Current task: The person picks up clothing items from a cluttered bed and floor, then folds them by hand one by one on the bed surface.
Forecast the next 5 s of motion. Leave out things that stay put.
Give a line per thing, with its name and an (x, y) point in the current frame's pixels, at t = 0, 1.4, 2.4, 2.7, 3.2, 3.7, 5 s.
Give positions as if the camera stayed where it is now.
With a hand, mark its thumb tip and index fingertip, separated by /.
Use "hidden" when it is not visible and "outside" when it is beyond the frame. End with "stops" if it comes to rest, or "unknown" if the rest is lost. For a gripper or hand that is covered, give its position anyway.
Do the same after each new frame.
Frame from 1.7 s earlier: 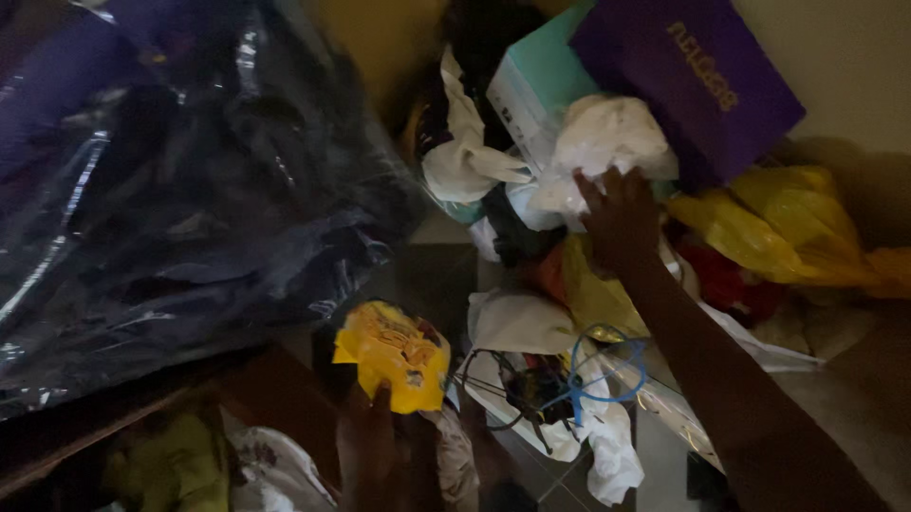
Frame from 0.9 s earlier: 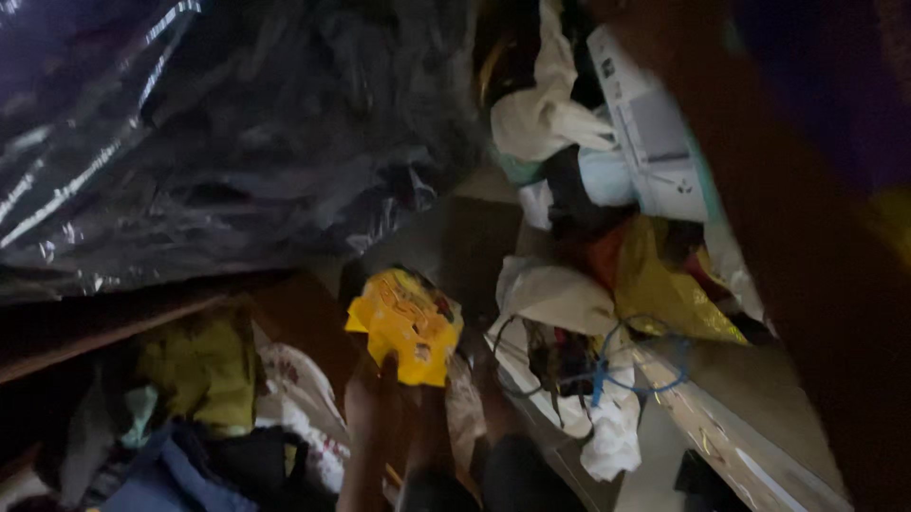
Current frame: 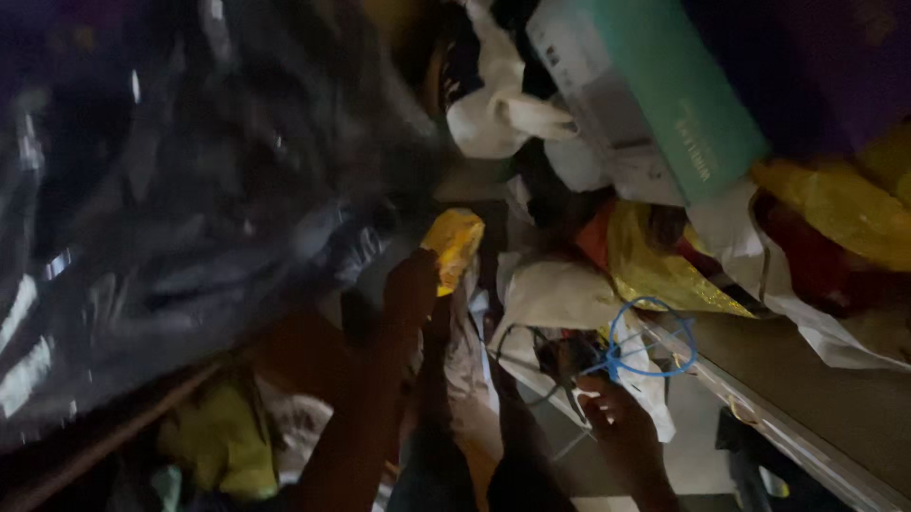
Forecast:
yellow printed packet: (453, 247) outside hidden hidden hidden hidden hidden
white plastic bag of cables: (567, 338) (567, 338) (566, 344) (555, 349) (490, 270) (483, 246) (472, 205)
left hand: (431, 255)/(424, 254) outside (535, 323)/(525, 305) (504, 312)/(501, 302) (425, 201)/(425, 188) (432, 189)/(430, 204) (479, 492)/(476, 477)
right hand: (585, 400)/(584, 384) outside (592, 376)/(625, 382) (590, 394)/(602, 389) (559, 329)/(562, 326) (548, 297)/(552, 288) (623, 419)/(620, 405)

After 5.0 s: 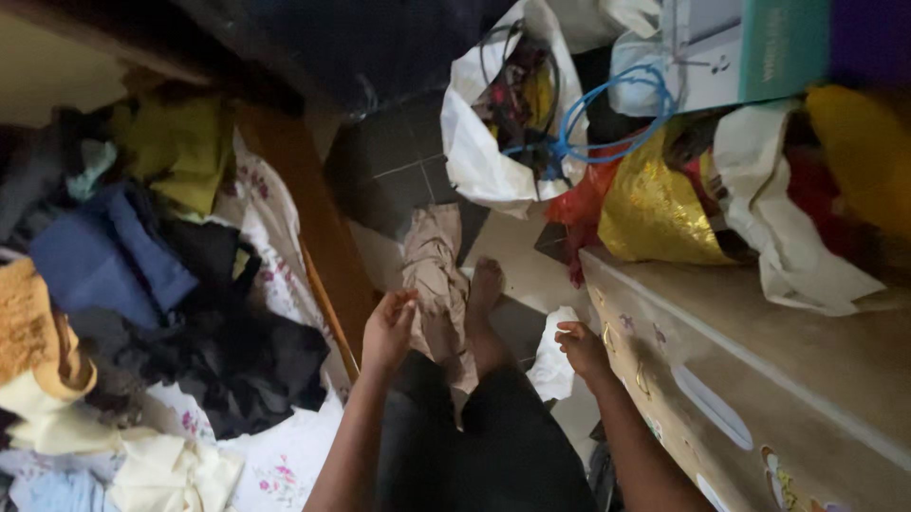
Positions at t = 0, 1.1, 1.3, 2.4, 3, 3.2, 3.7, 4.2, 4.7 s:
small white plastic bag: (554, 356) (554, 356) (559, 359) outside outside outside outside outside outside
left hand: (414, 305)/(415, 296) (464, 460)/(466, 447) (489, 454)/(491, 443) outside outside outside outside outside outside
right hand: (557, 336)/(558, 328) (556, 411)/(553, 406) (545, 376)/(556, 366) outside/(661, 505) outside outside outside outside outside

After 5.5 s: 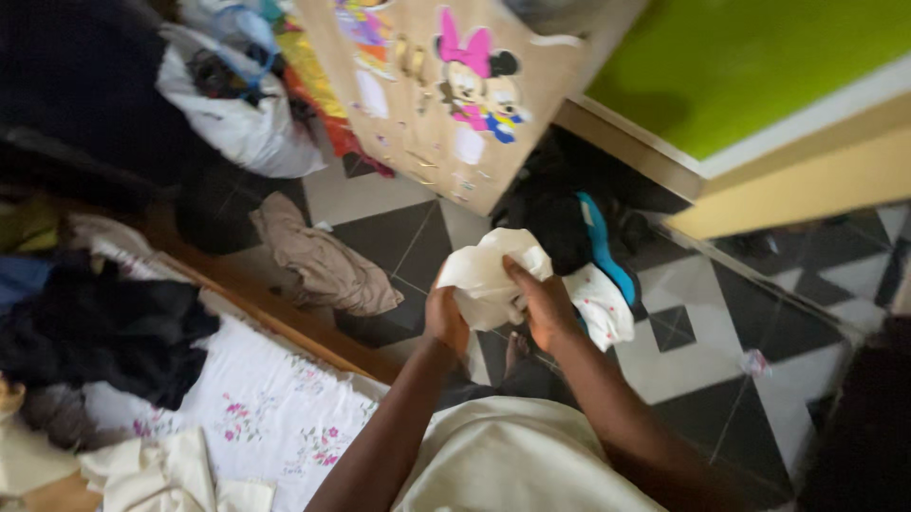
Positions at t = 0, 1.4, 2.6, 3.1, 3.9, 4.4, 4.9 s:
small white plastic bag: (492, 276) (751, 374) (893, 432) (896, 433) outside hidden hidden
left hand: (455, 278)/(465, 255) (685, 355)/(684, 335) (773, 411)/(784, 391) (809, 389)/(802, 362) (656, 369)/(654, 349) (517, 370)/(511, 352) (393, 395)/(384, 379)
right hand: (509, 262)/(502, 257) (704, 381)/(706, 337) (809, 436)/(837, 396) (851, 422)/(846, 415) (739, 363)/(726, 358) (560, 353)/(551, 340) (488, 318)/(483, 308)

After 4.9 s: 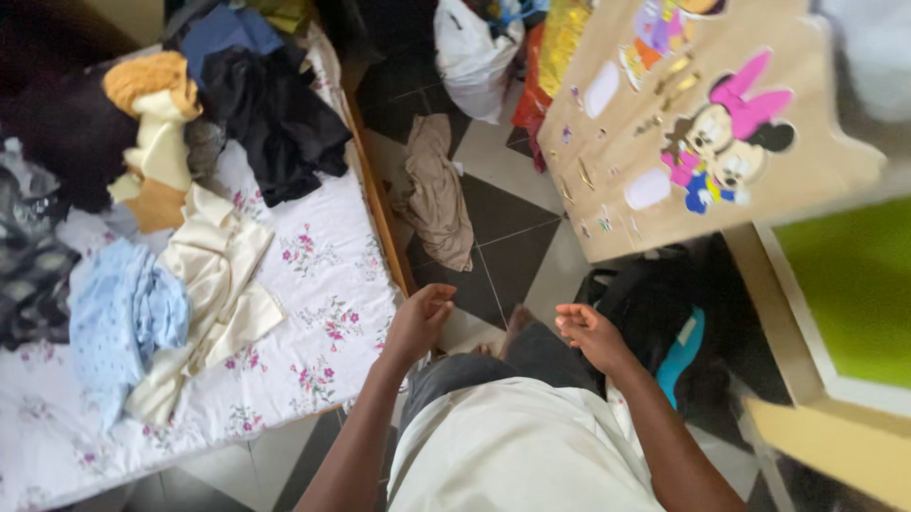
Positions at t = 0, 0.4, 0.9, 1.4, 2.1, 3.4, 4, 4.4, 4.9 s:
beige garment: (436, 193) (436, 193) (436, 193) (434, 184) (443, 199) (483, 38) (427, 31) outside (444, 20)
left hand: (452, 308)/(452, 292) (436, 251)/(434, 243) (448, 163)/(445, 159) (429, 178)/(423, 171) (428, 201)/(426, 199) (440, 24)/(447, 22) outside outside (408, 28)/(432, 34)
right hand: (560, 321)/(559, 312) (526, 231)/(525, 229) (500, 160)/(502, 161) (445, 198)/(445, 191) (454, 191)/(452, 181) outside (463, 49)/outside outside outside

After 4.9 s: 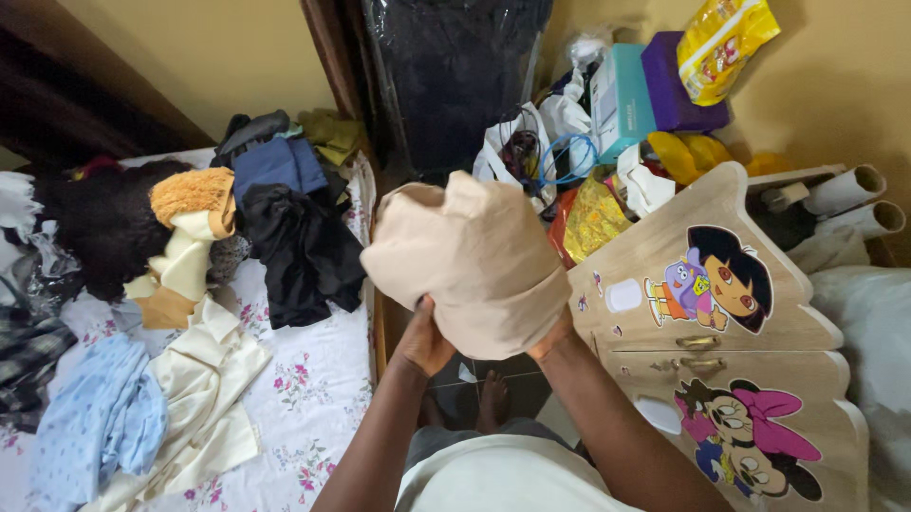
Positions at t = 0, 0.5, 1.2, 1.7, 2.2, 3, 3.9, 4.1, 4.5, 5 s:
beige garment: (470, 265) (433, 233) (553, 235) (524, 202) (522, 128) (719, 127) (687, 153) stops
left hand: (432, 287)/(456, 276) (472, 260)/(465, 247) (502, 274)/(457, 203) (504, 211)/(509, 201) (499, 113)/(516, 129) (479, 112)/(481, 125) (481, 131)/(483, 139) (485, 136)/(486, 143) (511, 145)/(494, 136) (508, 136)/(504, 117)
right hand: (538, 260)/(505, 245) (570, 289)/(544, 290) (570, 222)/(551, 224) (548, 152)/(544, 160) (538, 124)/(520, 136) (732, 112)/(738, 119) (603, 127)/(603, 132) (552, 169)/(550, 175) (571, 160)/(570, 162) (556, 148)/(557, 143)

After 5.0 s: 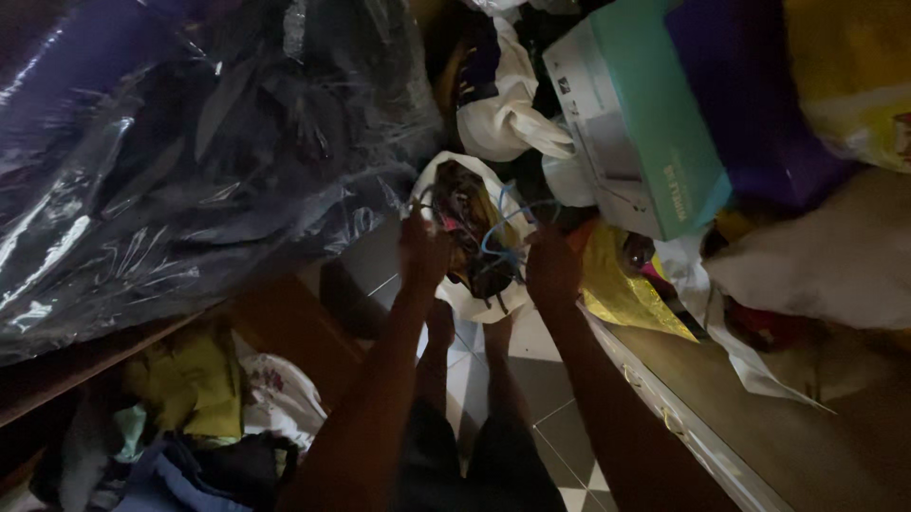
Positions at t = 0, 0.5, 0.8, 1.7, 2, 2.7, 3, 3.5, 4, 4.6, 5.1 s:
white plastic bag of cables: (470, 236) (466, 237) (466, 238) (451, 233) (445, 252) (427, 293) (427, 293) (427, 293) (427, 293) hidden hidden
left hand: (444, 231)/(418, 199) (427, 267)/(409, 264) (449, 284)/(431, 283) (486, 292)/(484, 291) (485, 336)/(485, 329) outside outside outside outside outside outside
right hand: (539, 246)/(535, 228) (512, 185)/(522, 171) (486, 189)/(490, 174) (462, 172)/(456, 147) (483, 297)/(494, 263) (507, 466)/(489, 424) outside outside outside outside outside

